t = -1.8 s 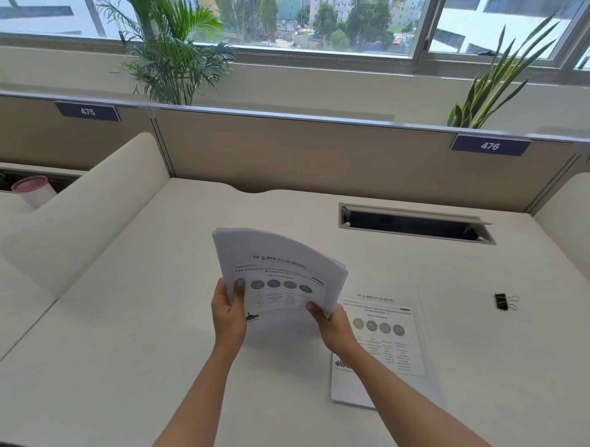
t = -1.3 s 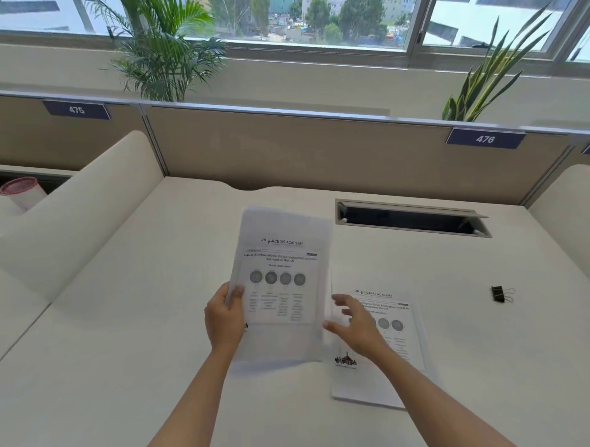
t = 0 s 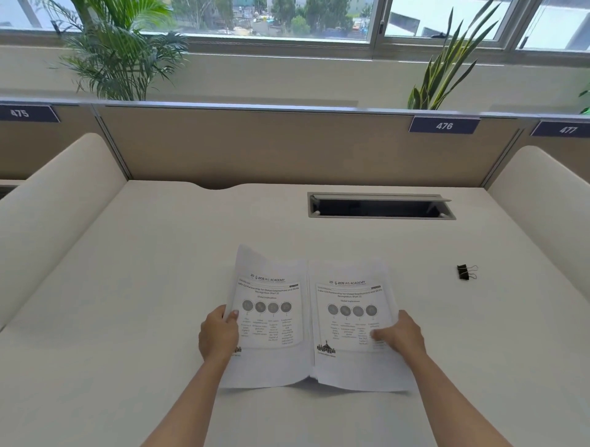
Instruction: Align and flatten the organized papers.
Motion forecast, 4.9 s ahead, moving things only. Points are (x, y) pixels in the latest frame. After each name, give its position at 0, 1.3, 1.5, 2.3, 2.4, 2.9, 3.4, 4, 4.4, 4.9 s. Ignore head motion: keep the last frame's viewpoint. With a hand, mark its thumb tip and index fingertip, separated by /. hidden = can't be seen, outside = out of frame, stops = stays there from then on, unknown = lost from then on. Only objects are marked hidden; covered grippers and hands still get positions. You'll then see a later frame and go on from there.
stack of printed papers: (267, 321) (251, 326) hidden hidden hidden hidden hidden hidden hidden hidden
stack of printed papers: (356, 324) (306, 324) (299, 321) (308, 261) (310, 260) (311, 268) (312, 271) (317, 277) (319, 278) (327, 269)
left hand: (232, 313)/(236, 321) (250, 303)/(251, 315) (268, 314)/(262, 314) (266, 270)/(272, 262) (265, 265)/(272, 258) (266, 261)/(277, 256) (259, 224)/(270, 238) (258, 226)/(271, 235) (265, 249)/(271, 261) (281, 255)/(285, 261)
right hand: (371, 334)/(389, 324) (332, 317)/(339, 302) (321, 320)/(334, 296) (348, 278)/(344, 263) (349, 278)/(347, 261) (358, 271)/(350, 273) (373, 236)/(363, 248) (380, 225)/(363, 235) (376, 251)/(364, 255) (378, 261)/(365, 267)

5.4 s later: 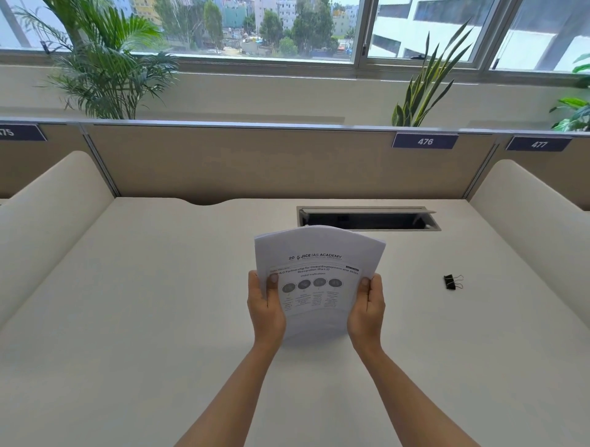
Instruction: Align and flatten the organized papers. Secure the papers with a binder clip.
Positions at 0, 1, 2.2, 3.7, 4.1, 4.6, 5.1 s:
stack of printed papers: (315, 284) (320, 288) (316, 318) (313, 322) stops
black binder clip: (450, 282) (450, 282) (450, 282) (449, 276) (442, 278) (401, 267) (331, 283)
left hand: (270, 274)/(275, 280) (276, 285)/(275, 295) (285, 302)/(277, 298) (284, 309)/(274, 305) stops
right hand: (366, 279)/(355, 288) (368, 292)/(358, 297) (355, 307)/(354, 305) (458, 278)/(466, 279) (452, 279)/(452, 279) (403, 264)/(410, 269) (329, 292)/(338, 285)

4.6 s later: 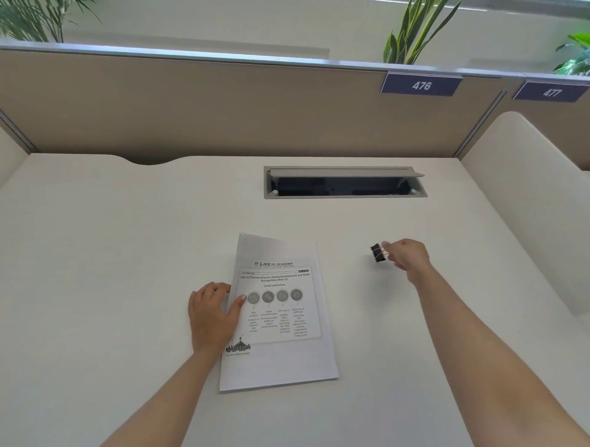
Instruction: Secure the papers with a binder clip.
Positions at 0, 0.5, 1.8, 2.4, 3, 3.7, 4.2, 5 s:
stack of printed papers: (277, 310) (277, 310) (277, 310) (276, 310) (276, 304) (274, 301) (276, 299) (262, 285)
black binder clip: (379, 253) (292, 280) (278, 290) (279, 284) (251, 228) (240, 233) (242, 231) (212, 216)
left hand: (242, 298)/(230, 295) (242, 299)/(230, 294) (238, 256)/(233, 262) (236, 240)/(234, 239) (239, 235)/(238, 234) (236, 232)/(238, 229) (236, 230)/(237, 227) (205, 213)/(208, 212)
right hand: (382, 243)/(389, 249) (294, 282)/(305, 270) (289, 294)/(293, 284) (292, 288)/(294, 284) (274, 225)/(269, 222) (264, 224)/(253, 220) (251, 234)/(253, 199) (311, 290)/(308, 304)

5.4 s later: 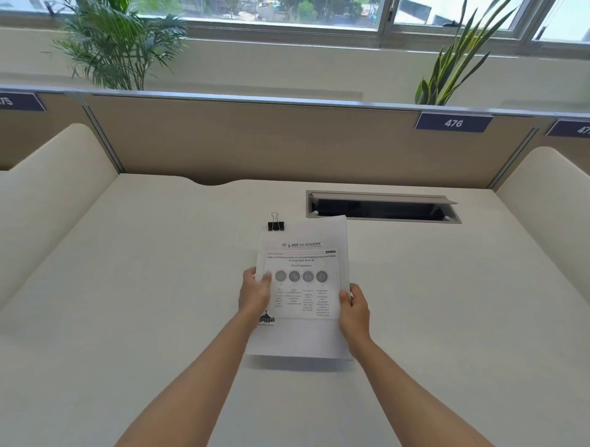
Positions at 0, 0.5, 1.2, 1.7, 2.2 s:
stack of printed papers: (302, 288) (284, 305) (281, 297) (264, 265) (265, 228)
black binder clip: (276, 225) (258, 249) (257, 243) (244, 219) (248, 191)
left hand: (269, 272)/(259, 270) (261, 315)/(231, 297) (253, 350)/(238, 314) (242, 333)/(236, 309) (255, 286)/(241, 264)
right hand: (344, 294)/(338, 295) (323, 308)/(332, 295) (320, 354)/(320, 330) (301, 312)/(297, 297) (297, 271)/(299, 254)

